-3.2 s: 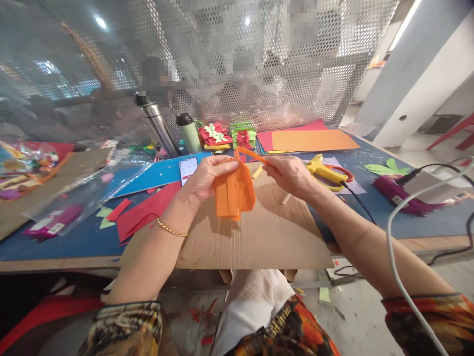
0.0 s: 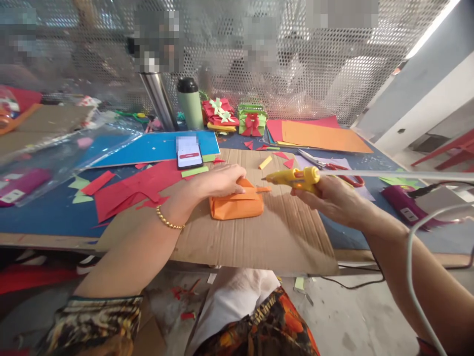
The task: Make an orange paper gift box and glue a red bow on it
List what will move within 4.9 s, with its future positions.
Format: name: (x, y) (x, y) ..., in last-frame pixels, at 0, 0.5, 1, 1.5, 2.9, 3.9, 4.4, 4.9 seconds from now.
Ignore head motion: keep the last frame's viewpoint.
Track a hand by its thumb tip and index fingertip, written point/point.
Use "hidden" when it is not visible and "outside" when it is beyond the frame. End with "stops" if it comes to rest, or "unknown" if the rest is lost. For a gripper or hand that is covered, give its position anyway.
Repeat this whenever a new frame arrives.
yellow hot glue gun: hidden (289, 185) (286, 185) (288, 186) (285, 186) (281, 186) (344, 158) (338, 178)

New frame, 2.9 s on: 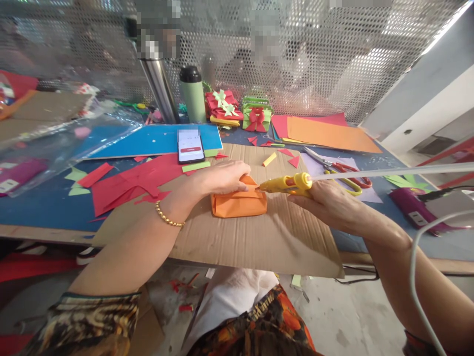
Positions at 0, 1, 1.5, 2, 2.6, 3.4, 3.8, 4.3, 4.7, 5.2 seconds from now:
orange paper gift box with handle: (239, 201) (239, 201) (238, 200) (235, 201) (244, 185) (241, 215) (246, 203) stops
yellow hot glue gun: (290, 185) (286, 184) (355, 158) (345, 178) (353, 180) stops
left hand: (239, 186)/(234, 184) (239, 186)/(233, 184) (236, 185)/(231, 183) (234, 186)/(230, 184) (250, 172)/(244, 168) (252, 205)/(246, 196) (255, 190)/(251, 180) (258, 192)/(252, 183) (256, 192)/(251, 185) (254, 189)/(248, 185)
right hand: (280, 191)/(300, 202) (277, 190)/(291, 200) (332, 167)/(346, 180) (344, 174)/(343, 164) (264, 153)/(275, 156) (276, 196)/(273, 196) (270, 185)/(271, 181) (263, 183)/(269, 182) (261, 184)/(271, 183) (256, 192)/(268, 180)

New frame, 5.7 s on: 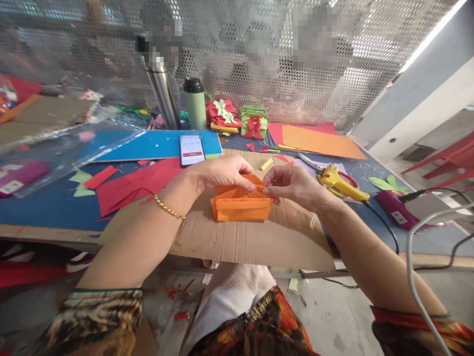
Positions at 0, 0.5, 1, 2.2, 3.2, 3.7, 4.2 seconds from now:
left hand: (254, 192)/(243, 188) (252, 193)/(240, 188) (249, 192)/(239, 187) (245, 194)/(233, 180) (249, 189)/(243, 188) (245, 185)/(246, 187) (249, 186)/(248, 189)
right hand: (251, 195)/(261, 186) (248, 194)/(259, 188) (246, 193)/(257, 189) (245, 194)/(256, 191) (244, 192)/(257, 186) (246, 186)/(263, 195) (246, 186)/(264, 195)

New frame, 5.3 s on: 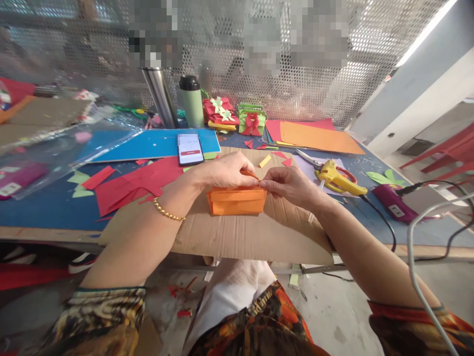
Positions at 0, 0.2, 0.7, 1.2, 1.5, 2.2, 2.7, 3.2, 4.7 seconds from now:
orange paper gift box with handle: (237, 199) (237, 199) (238, 195) (255, 170) (258, 163) (264, 179) (263, 179) (267, 176) (265, 172)
left hand: (251, 183)/(243, 186) (249, 183)/(241, 187) (261, 169)/(251, 171) (244, 162)/(231, 134) (241, 154)/(232, 136) (256, 166)/(252, 152) (247, 162)/(251, 150) (257, 171)/(245, 140) (255, 165)/(254, 150)
right hand: (247, 180)/(262, 188) (247, 181)/(261, 188) (249, 177)/(265, 186) (269, 153)/(275, 166) (277, 148)/(276, 159) (268, 158)/(266, 158) (271, 159)/(265, 163) (275, 157)/(267, 158) (266, 166)/(260, 157)

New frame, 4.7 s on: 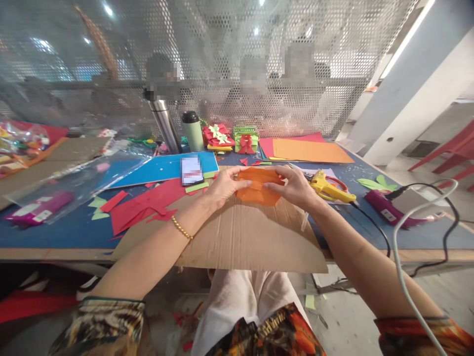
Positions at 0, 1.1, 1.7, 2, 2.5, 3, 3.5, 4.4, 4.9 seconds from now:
orange paper gift box with handle: (258, 186) (253, 189) (251, 188) (248, 186) (259, 191) (259, 198) stops
left hand: (248, 180)/(247, 167) (240, 177)/(244, 156) (245, 172)/(243, 169) (240, 173)/(238, 166) (249, 177)/(248, 170) (249, 182)/(252, 173) (260, 193)/(252, 184) (251, 186)/(243, 184) (260, 193)/(245, 186)
right hand: (259, 180)/(254, 173) (259, 178)/(249, 180) (256, 180)/(249, 187) (248, 186)/(244, 183) (262, 173)/(260, 178) (254, 192)/(262, 197) (254, 196)/(260, 199) (255, 197)/(262, 200) (253, 195)/(258, 197)

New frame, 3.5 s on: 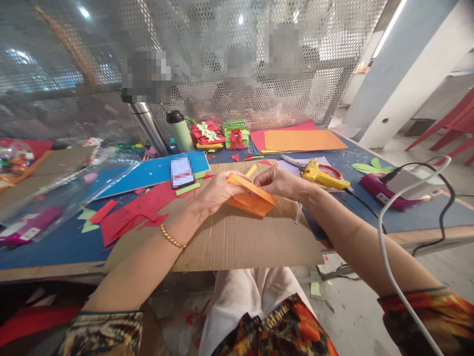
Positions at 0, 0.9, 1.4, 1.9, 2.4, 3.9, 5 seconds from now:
left hand: (250, 189)/(242, 180) (241, 183)/(234, 181) (250, 189)/(236, 183) (245, 186)/(233, 179) (247, 190)/(234, 183) (248, 189)/(238, 186) (249, 192)/(243, 177)

